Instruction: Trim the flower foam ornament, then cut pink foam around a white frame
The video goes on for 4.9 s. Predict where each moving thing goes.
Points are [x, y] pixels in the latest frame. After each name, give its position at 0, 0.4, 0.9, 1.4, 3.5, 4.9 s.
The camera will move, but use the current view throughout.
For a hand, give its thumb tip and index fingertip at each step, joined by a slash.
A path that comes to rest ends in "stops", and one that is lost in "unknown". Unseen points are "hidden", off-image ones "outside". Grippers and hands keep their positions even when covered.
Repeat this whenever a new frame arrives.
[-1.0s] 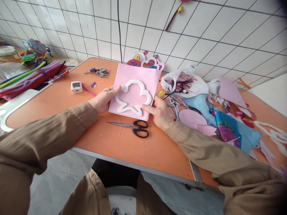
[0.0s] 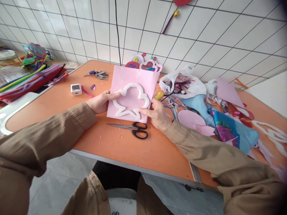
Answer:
pink foam sheet: [133, 93] [133, 94] [132, 96] [131, 97] [115, 76] hidden
white flower-shaped frame: [131, 100] [131, 101] [131, 103] [131, 103] [120, 82] hidden
black-handled scissors: [131, 128] [131, 128] [131, 128] [131, 128] [131, 128] [157, 96]
left hand: [124, 93]/[128, 94] [125, 94]/[128, 94] [126, 94]/[129, 91] [127, 94]/[128, 91] [111, 77]/[113, 78] unknown
right hand: [137, 110]/[140, 101] [137, 110]/[140, 100] [137, 110]/[140, 102] [137, 111]/[139, 102] [141, 125]/[138, 127] [162, 108]/[153, 104]

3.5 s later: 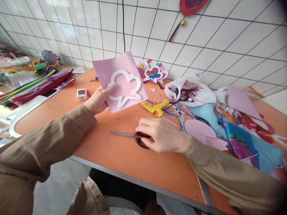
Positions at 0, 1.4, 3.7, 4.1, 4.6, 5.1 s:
pink foam sheet: [120, 82] hidden hidden [119, 82] [124, 88] [126, 90]
white flower-shaped frame: [125, 88] hidden hidden [125, 87] [128, 93] [129, 95]
black-handled scissors: [134, 136] [164, 106] [141, 125] [142, 129] [140, 136] [140, 136]
right hand: [145, 134]/[141, 135] [168, 119]/[158, 113] [142, 139]/[144, 124] [147, 140]/[145, 127] [148, 143]/[146, 136] [147, 144]/[148, 138]

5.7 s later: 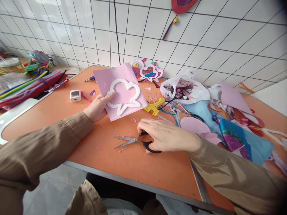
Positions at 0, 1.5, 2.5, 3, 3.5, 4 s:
pink foam sheet: [120, 91] [131, 101] [134, 107] stops
white flower-shaped frame: [123, 96] [132, 108] [134, 114] stops
left hand: [117, 91]/[118, 91] [125, 101]/[127, 100] [129, 107]/[132, 107] [125, 100]/[131, 102] [127, 103]/[131, 104] [128, 104]/[131, 101]
right hand: [149, 145]/[143, 137] [146, 106]/[142, 103] [143, 107]/[147, 115] unknown

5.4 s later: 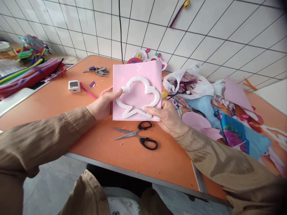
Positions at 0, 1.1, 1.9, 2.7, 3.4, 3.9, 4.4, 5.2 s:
pink foam sheet: [137, 91] [137, 90] [137, 89] [126, 75] [123, 74] [124, 76] [126, 77] [127, 79]
white flower-shaped frame: [138, 97] [138, 97] [137, 96] [129, 81] [126, 80] [126, 80] [127, 82] [129, 84]
black-handled scissors: [136, 134] [136, 134] [136, 134] [136, 134] [138, 135] [153, 125] [170, 112] [169, 113]
left hand: [126, 88]/[133, 88] [133, 104]/[134, 99] [133, 104]/[134, 100] [125, 91]/[125, 88] [124, 88]/[124, 86] [122, 88]/[123, 85] [123, 89]/[123, 86] [125, 91]/[126, 87]
right hand: [141, 108]/[142, 106] [142, 108]/[144, 108] [141, 109]/[145, 107] [151, 110]/[150, 109] [152, 139]/[143, 136] unknown

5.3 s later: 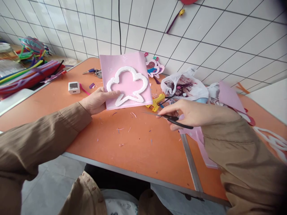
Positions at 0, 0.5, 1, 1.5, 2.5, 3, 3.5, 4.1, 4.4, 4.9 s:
pink foam sheet: [126, 80] [126, 83] [129, 91] [129, 94] [130, 90] [132, 90] [129, 89] [133, 93] stops
white flower-shaped frame: [127, 85] [128, 89] [131, 95] [136, 97] [136, 92] [138, 94] [135, 92] [136, 97] [136, 98] [135, 101]
black-handled scissors: [166, 117] [140, 129] [138, 128] stops
left hand: [124, 92]/[124, 88] [124, 95]/[125, 94] [129, 101]/[129, 100] [130, 107]/[131, 103] [129, 101]/[130, 102] [128, 102]/[130, 101] [129, 100]/[128, 100] [128, 101]/[129, 103] [127, 99]/[129, 100] [128, 108]/[130, 97]
right hand: [164, 129]/[156, 118] [147, 135]/[149, 132] [140, 112]/[130, 114] [142, 107]/[133, 105] [146, 95]/[145, 106] [151, 94]/[155, 94] [148, 98]/[153, 100] [144, 99]/[147, 102] [143, 101]/[145, 101] [143, 106]/[146, 98]

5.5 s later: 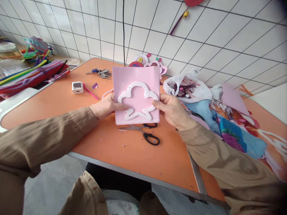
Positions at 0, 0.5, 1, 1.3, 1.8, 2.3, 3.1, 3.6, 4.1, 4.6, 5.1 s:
left hand: [132, 109]/[134, 100] [133, 111]/[136, 98] [134, 111]/[137, 96] [133, 108]/[134, 96] [131, 100]/[134, 98] [133, 105]/[133, 101] [132, 103]/[132, 101] [131, 105]/[132, 101] [132, 101]/[131, 99] [132, 104]/[132, 98] [132, 107]/[132, 101]
right hand: [150, 101]/[149, 100] [150, 102]/[150, 105] [149, 103]/[151, 106] [148, 101]/[153, 106] [149, 101]/[155, 107] [152, 100]/[151, 104] [144, 108]/[150, 108] [144, 108]/[151, 110] [145, 107]/[148, 108] [144, 108]/[151, 111] [144, 108]/[150, 111]

